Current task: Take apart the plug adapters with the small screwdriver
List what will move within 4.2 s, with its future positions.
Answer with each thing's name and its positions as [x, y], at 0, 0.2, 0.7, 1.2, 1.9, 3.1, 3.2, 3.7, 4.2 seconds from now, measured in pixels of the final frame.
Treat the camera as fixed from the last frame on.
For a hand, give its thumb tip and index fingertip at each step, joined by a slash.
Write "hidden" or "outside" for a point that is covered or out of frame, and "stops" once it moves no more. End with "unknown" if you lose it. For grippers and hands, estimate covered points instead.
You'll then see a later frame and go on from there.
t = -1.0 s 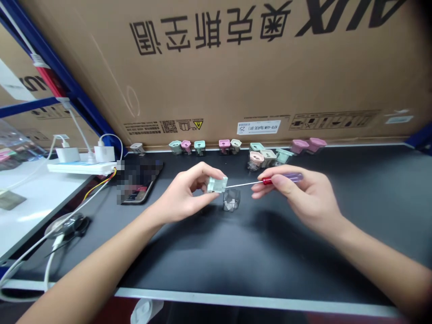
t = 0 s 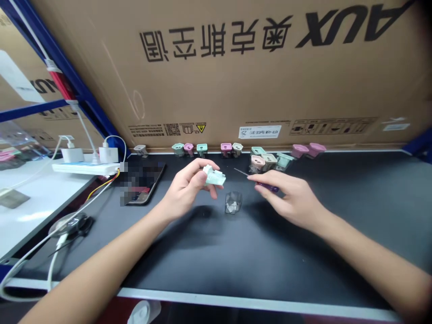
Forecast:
mint green plastic adapter: [215, 176] [216, 178] [228, 193] [233, 201] [233, 205] [236, 204] [238, 207] [239, 210] [238, 214]
small screwdriver with purple and red handle: [259, 182] [255, 188] [252, 191] stops
left hand: [206, 173]/[217, 172] [207, 175]/[219, 173] [234, 210]/[228, 185] [243, 220]/[238, 195] [244, 223]/[241, 201] [248, 232]/[244, 194] [249, 238]/[245, 196] [239, 203]/[239, 198] [235, 213]/[234, 212]
right hand: [259, 189]/[250, 181] [256, 194]/[245, 187] [252, 198]/[247, 188] [248, 211]/[243, 200] [247, 216]/[244, 207] [246, 216]/[241, 196] [248, 215]/[241, 197] [250, 217]/[242, 200] [249, 220]/[238, 206]

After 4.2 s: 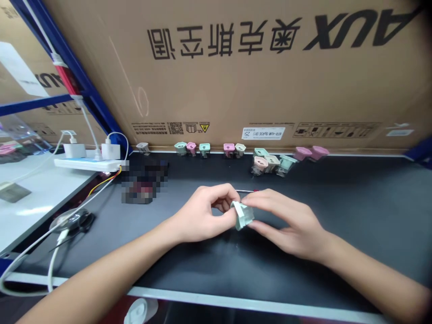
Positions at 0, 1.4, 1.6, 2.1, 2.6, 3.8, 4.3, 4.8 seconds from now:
mint green plastic adapter: [242, 215] [249, 209] [250, 210] [253, 207] [245, 213] [250, 212] [251, 217] [250, 219]
left hand: [239, 213]/[238, 213] [256, 233]/[255, 194] [255, 236]/[255, 196] [255, 242]/[253, 194] [249, 222]/[242, 205] [249, 211]/[248, 205] [247, 214]/[251, 209] [251, 216]/[251, 213]
right hand: [253, 221]/[243, 207] [252, 225]/[254, 209] [253, 225]/[253, 211] [255, 219]/[254, 200] [252, 220]/[245, 202] [257, 217]/[245, 200] [260, 220]/[245, 207] [262, 220]/[247, 215]

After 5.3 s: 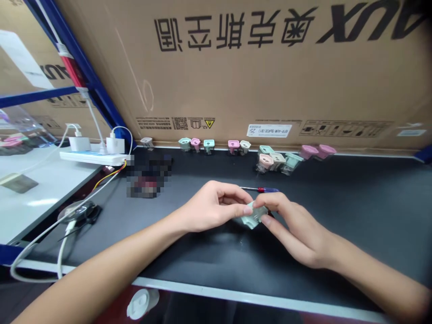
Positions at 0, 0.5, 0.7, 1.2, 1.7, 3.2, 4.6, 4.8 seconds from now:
mint green plastic adapter: [254, 214] [253, 201] [253, 202] [247, 201] [251, 206] [240, 189] [251, 196] [251, 196]
left hand: [257, 213]/[255, 209] [258, 223]/[258, 197] [255, 225]/[259, 197] [255, 229]/[253, 198] [252, 207]/[246, 196] [246, 202]/[244, 185] [246, 199]/[252, 187] [244, 200]/[252, 186]
right hand: [266, 216]/[254, 211] [266, 214]/[264, 186] [279, 202]/[281, 183] [272, 190]/[270, 189] [265, 218]/[260, 198] [270, 192]/[271, 189] [261, 201]/[254, 189] [262, 202]/[255, 193]

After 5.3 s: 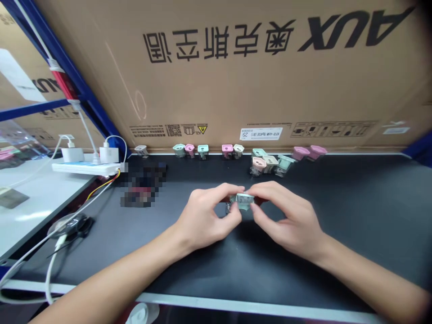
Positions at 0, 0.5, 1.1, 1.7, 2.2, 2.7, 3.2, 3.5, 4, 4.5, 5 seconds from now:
mint green plastic adapter: [244, 202] [244, 201] [242, 205] [242, 207] [245, 198] [231, 202] [235, 224] [233, 215] [233, 215] [234, 218] [239, 217]
small screwdriver with purple and red handle: hidden hidden hidden hidden hidden [254, 193] [252, 191] [278, 175] [268, 199] [259, 205] [262, 208]
left hand: [236, 207]/[246, 193] [238, 206]/[246, 197] [236, 207]/[247, 198] [237, 207]/[245, 201] [239, 206]/[248, 189] [229, 211]/[242, 196] [238, 244]/[243, 223] [236, 234]/[241, 214] [237, 235]/[239, 213] [240, 237]/[240, 215] [259, 229]/[246, 203]
right hand: [253, 207]/[247, 199] [253, 205]/[243, 194] [256, 208]/[236, 202] [256, 210]/[239, 203] [256, 204]/[255, 192] [261, 189]/[264, 195] [265, 193]/[266, 192] [294, 169]/[293, 163] [280, 196]/[279, 188] [266, 205]/[264, 198] [265, 208]/[264, 203]

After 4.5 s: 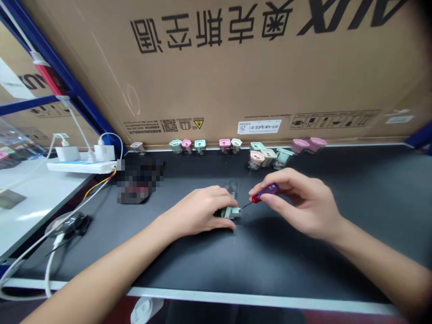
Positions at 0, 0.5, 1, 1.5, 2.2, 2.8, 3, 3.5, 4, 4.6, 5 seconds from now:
mint green plastic adapter: [231, 212] [237, 212] [242, 211] hidden hidden [221, 211] [221, 211] [222, 195] [232, 203] stops
small screwdriver with purple and red handle: [255, 199] [260, 203] [259, 199] [254, 190] [255, 188] [274, 172] [271, 184] [266, 190] [258, 182] stops
left hand: [238, 232]/[238, 209] [257, 223]/[244, 197] [257, 219]/[251, 207] [257, 215]/[247, 206] [255, 214]/[244, 205] [231, 175]/[230, 181] [221, 199]/[222, 190] [221, 199]/[222, 195] [234, 198]/[233, 204] [242, 219]/[240, 198] [243, 218]/[241, 200]
right hand: [262, 200]/[261, 192] [262, 202]/[261, 197] [261, 192]/[260, 187] [259, 177]/[261, 177] [257, 176]/[261, 177] [275, 155]/[279, 158] [263, 169]/[266, 171] [261, 176]/[264, 174] [244, 207]/[241, 200] [245, 205]/[242, 199] [244, 205]/[242, 204]

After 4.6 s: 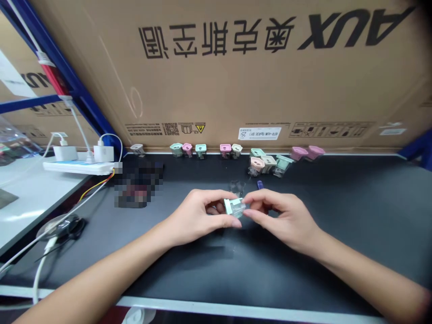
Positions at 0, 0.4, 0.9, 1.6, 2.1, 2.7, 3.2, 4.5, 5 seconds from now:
mint green plastic adapter: [234, 208] [236, 209] [239, 207] [233, 203] [235, 204] [235, 212] [228, 217] hidden [229, 218]
left hand: [243, 226]/[241, 204] [245, 226]/[241, 207] [246, 222]/[245, 207] [242, 219]/[238, 198] [240, 208]/[245, 203] [228, 216]/[226, 221] [227, 219]/[224, 226] [241, 227]/[240, 189] [234, 237]/[246, 193]
right hand: [246, 212]/[243, 206] [244, 212]/[243, 211] [251, 210]/[251, 211] [244, 212]/[244, 202] [241, 211]/[242, 205] [241, 216]/[236, 215] [241, 219]/[237, 220] [235, 218]/[231, 218] [236, 219]/[240, 217]

